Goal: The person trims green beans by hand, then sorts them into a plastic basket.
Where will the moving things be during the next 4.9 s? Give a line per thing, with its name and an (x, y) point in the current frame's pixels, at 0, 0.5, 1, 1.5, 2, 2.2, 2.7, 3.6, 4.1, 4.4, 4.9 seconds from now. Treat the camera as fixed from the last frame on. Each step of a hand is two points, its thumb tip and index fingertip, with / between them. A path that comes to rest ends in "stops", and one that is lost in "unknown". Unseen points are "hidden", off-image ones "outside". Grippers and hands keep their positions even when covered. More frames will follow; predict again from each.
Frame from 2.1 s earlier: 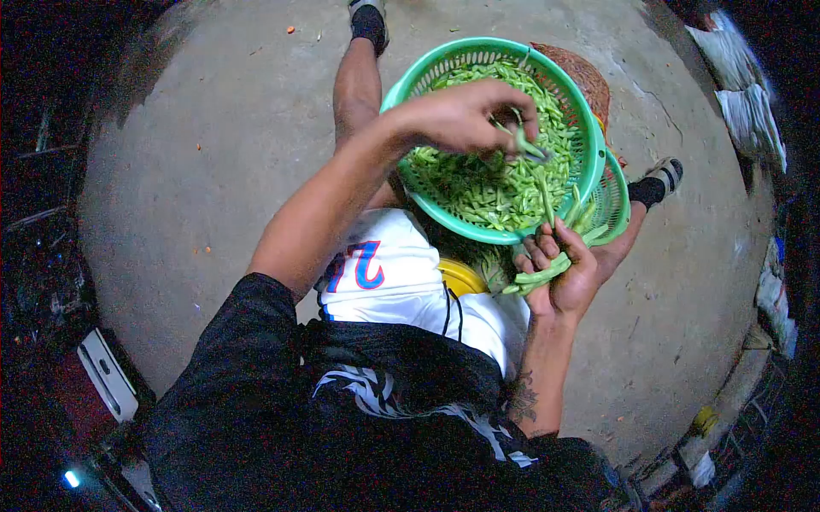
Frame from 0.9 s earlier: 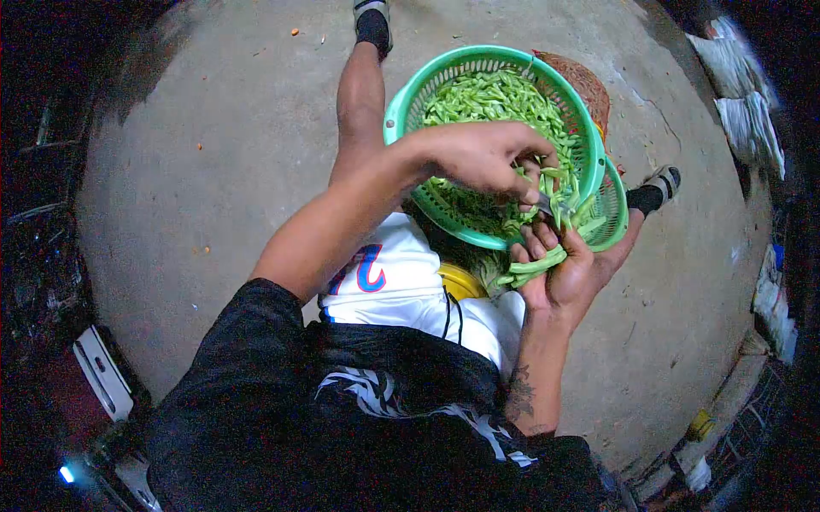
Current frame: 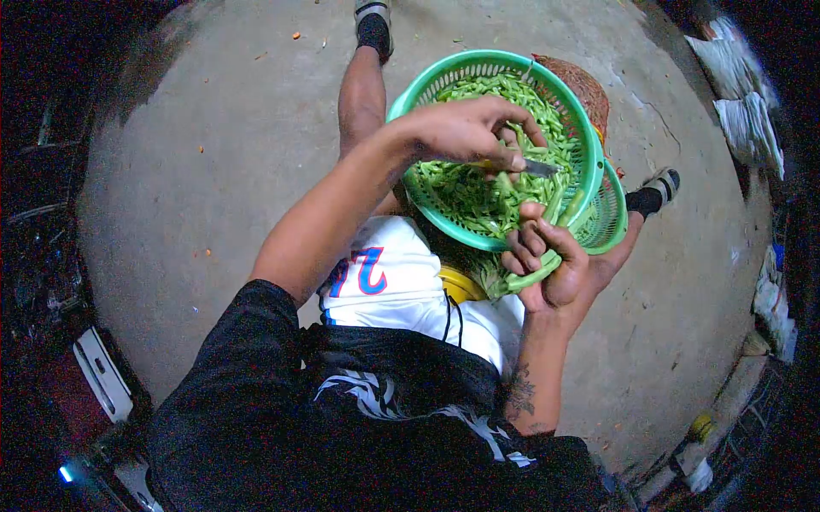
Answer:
small knife: (532, 166) (539, 129) (542, 175) (542, 188) (524, 154) (539, 196) (535, 194) (538, 191) (541, 202) (537, 196) (534, 191)
left hand: (523, 170)/(537, 155) (532, 129)/(540, 118) (535, 176)/(546, 164) (522, 184)/(537, 174) (514, 163)/(530, 147) (527, 196)/(546, 180) (524, 196)/(542, 178) (527, 190)/(546, 174) (527, 200)/(548, 184) stops
right hand: (548, 219)/(522, 205) (555, 220)/(537, 211) (552, 223)/(541, 217) (551, 225)/(543, 221) (554, 227)/(545, 221) (552, 220)/(542, 216) (553, 224)/(540, 219) (553, 215)/(538, 212) stops

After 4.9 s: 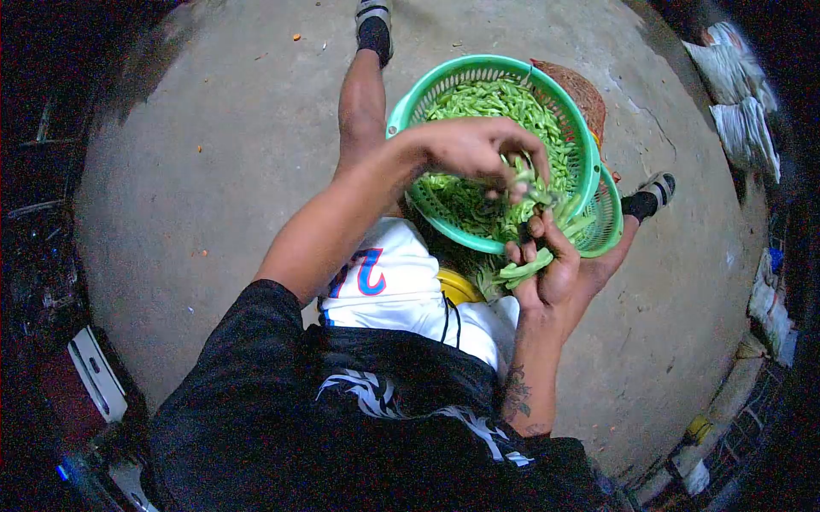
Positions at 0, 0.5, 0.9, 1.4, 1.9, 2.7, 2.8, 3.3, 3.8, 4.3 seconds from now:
small knife: (533, 193) (532, 195) (530, 173) (532, 171) (533, 162) (544, 196) (545, 195) (532, 159) (550, 202) (552, 194)
bunch of whole green beans: (536, 262) (531, 262) (534, 267) (543, 286) (554, 292) (548, 277) (547, 277) (548, 273) stops
left hand: (521, 200)/(544, 185) (517, 197)/(536, 188) (514, 177)/(538, 164) (514, 166)/(529, 157) (523, 167)/(539, 153) (527, 199)/(550, 180) (527, 198)/(550, 183) (521, 171)/(539, 151) (530, 200)/(554, 180) (532, 193)/(553, 170)
right hand: (553, 214)/(541, 213) (535, 221)/(518, 202) (543, 223)/(539, 215) (558, 239)/(554, 237) (568, 248)/(563, 247) (563, 227)/(556, 228) (563, 227)/(556, 228) (564, 225)/(556, 223) (561, 220)/(554, 217) (562, 223)/(548, 221)

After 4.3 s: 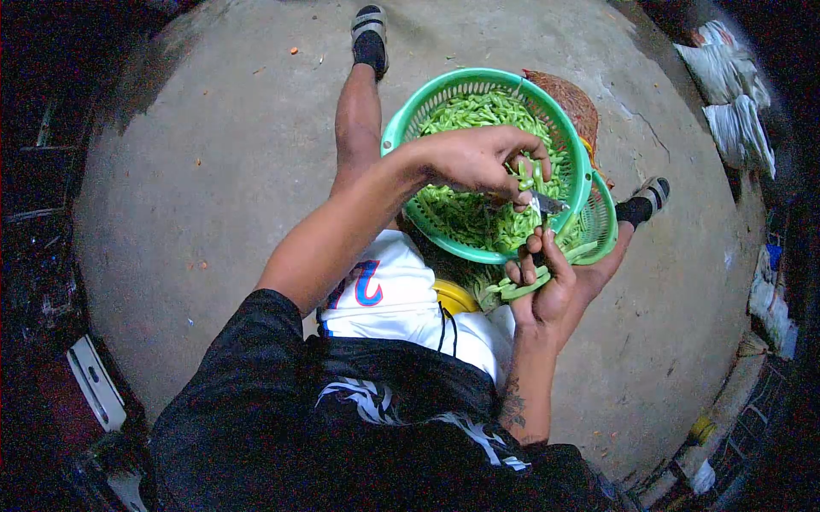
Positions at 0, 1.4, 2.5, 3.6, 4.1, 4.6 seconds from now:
small knife: (542, 204) (525, 186) (531, 213) (530, 199) (529, 197) (536, 199)
left hand: (523, 203)/(543, 180) (514, 193)/(533, 174) (510, 213)/(533, 202) (506, 191)/(531, 183) (505, 193)/(532, 178) (509, 199)/(535, 183)

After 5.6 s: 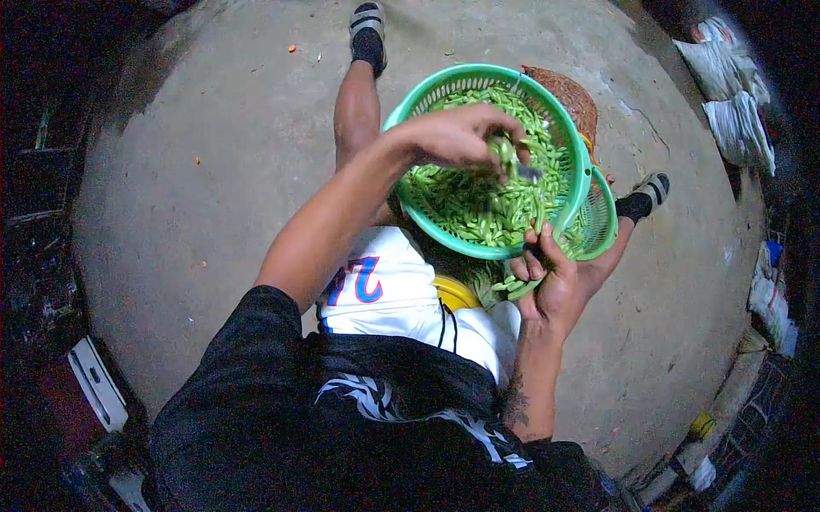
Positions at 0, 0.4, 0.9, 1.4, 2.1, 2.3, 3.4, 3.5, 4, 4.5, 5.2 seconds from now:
small knife: (524, 172) (531, 195) (536, 204) (527, 174) (531, 191) (534, 195) (539, 208) (538, 204) (537, 217) (534, 187) (526, 173)
bunch of whole green beans: (527, 283) (526, 284) (524, 282) (524, 280) (527, 290) (527, 293) (525, 285) (525, 287) (523, 281) (522, 279) (527, 253)
left hand: (500, 173)/(527, 159) (505, 198)/(532, 184) (507, 198)/(534, 191) (501, 177)/(527, 164) (508, 186)/(534, 174) (502, 192)/(532, 182) (511, 207)/(535, 193) (512, 203)/(536, 188) (513, 209)/(541, 194) (510, 191)/(533, 182) (501, 180)/(522, 166)
right hand: (551, 226)/(542, 224) (551, 224)/(542, 219) (548, 225)/(540, 217) (543, 220)/(530, 217) (544, 234)/(530, 231) (546, 237)/(534, 235) (551, 226)/(541, 224) (549, 227)/(537, 225) (548, 225)/(535, 220) (552, 221)/(544, 219) (547, 204)/(529, 189)

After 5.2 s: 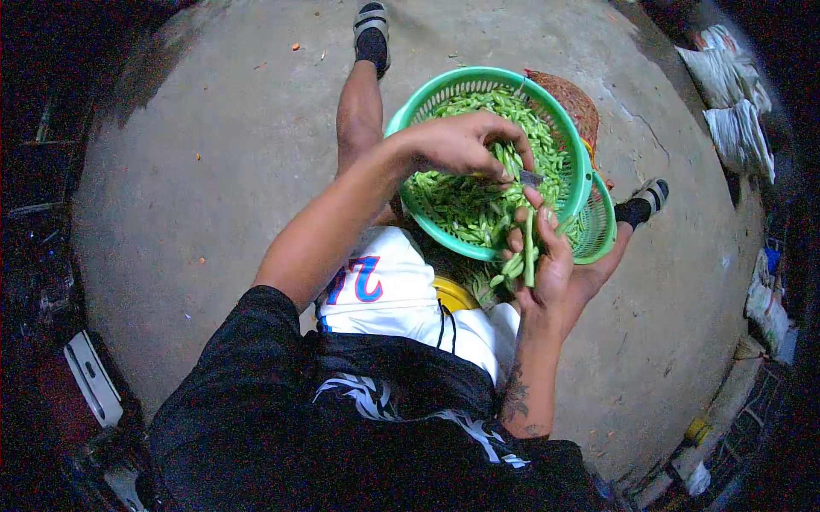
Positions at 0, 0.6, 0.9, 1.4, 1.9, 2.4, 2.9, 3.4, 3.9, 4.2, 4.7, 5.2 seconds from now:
small knife: (527, 177) (532, 192) (535, 203) (534, 175) (538, 193) (535, 187) (538, 210) (544, 208) (545, 212) (530, 162) (532, 222) (531, 188)
bunch of whole green beans: (525, 256) (529, 251) (532, 257) (535, 282) (541, 287) (540, 287) (535, 286) (538, 288) (527, 286) (527, 286) (521, 281) (520, 281)
left hand: (502, 183)/(523, 169) (512, 193)/(542, 174) (510, 207)/(532, 195) (513, 182)/(531, 163) (520, 191)/(542, 170) (515, 186)/(534, 167) (516, 209)/(539, 193) (521, 209)/(541, 192) (523, 209)/(541, 190) (507, 168)/(524, 156) (511, 214)/(536, 199) (507, 195)/(529, 184)
right hand: (547, 208)/(529, 192) (542, 212)/(543, 199) (545, 215)/(542, 202) (548, 237)/(535, 234) (551, 247)/(543, 249) (547, 247)/(543, 252) (542, 236)/(541, 244) (567, 232)/(557, 234) (550, 228)/(537, 224) (547, 228)/(541, 231) (544, 222)/(538, 226) (535, 223)/(528, 224)

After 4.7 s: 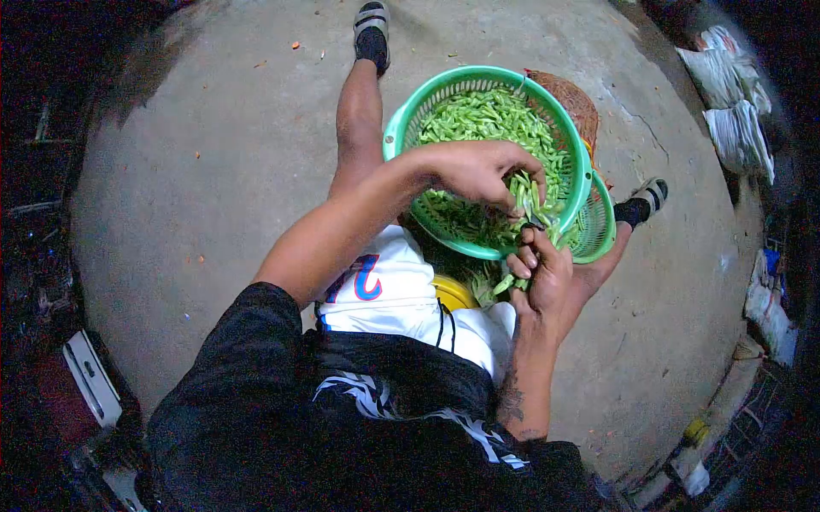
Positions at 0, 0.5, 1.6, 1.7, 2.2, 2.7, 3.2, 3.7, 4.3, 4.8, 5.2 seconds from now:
small knife: (532, 220) (530, 186) (535, 173) (533, 169) (534, 179) (527, 160) (536, 206) (530, 172) (541, 211) (528, 161) (531, 187)
bunch of whole green beans: (520, 279) (520, 280) (526, 267) (530, 281) (534, 294) (533, 296) (529, 290) stops
left hand: (511, 212)/(535, 198) (507, 193)/(528, 182) (509, 175)/(537, 162) (505, 171)/(532, 159) (508, 174)/(531, 165) (504, 169)/(525, 153) (512, 201)/(537, 182) (506, 182)/(529, 164) (515, 214)/(538, 198) (502, 171)/(521, 155) (509, 191)/(531, 175)
right hand: (544, 220)/(538, 224) (535, 221)/(527, 222) (538, 220)/(524, 215) (544, 230)/(527, 223) (552, 238)/(540, 235) (555, 241)/(543, 238) (549, 231)/(537, 229) (549, 234)/(544, 233) (548, 224)/(534, 222) (548, 231)/(534, 231) (545, 229)/(533, 232)

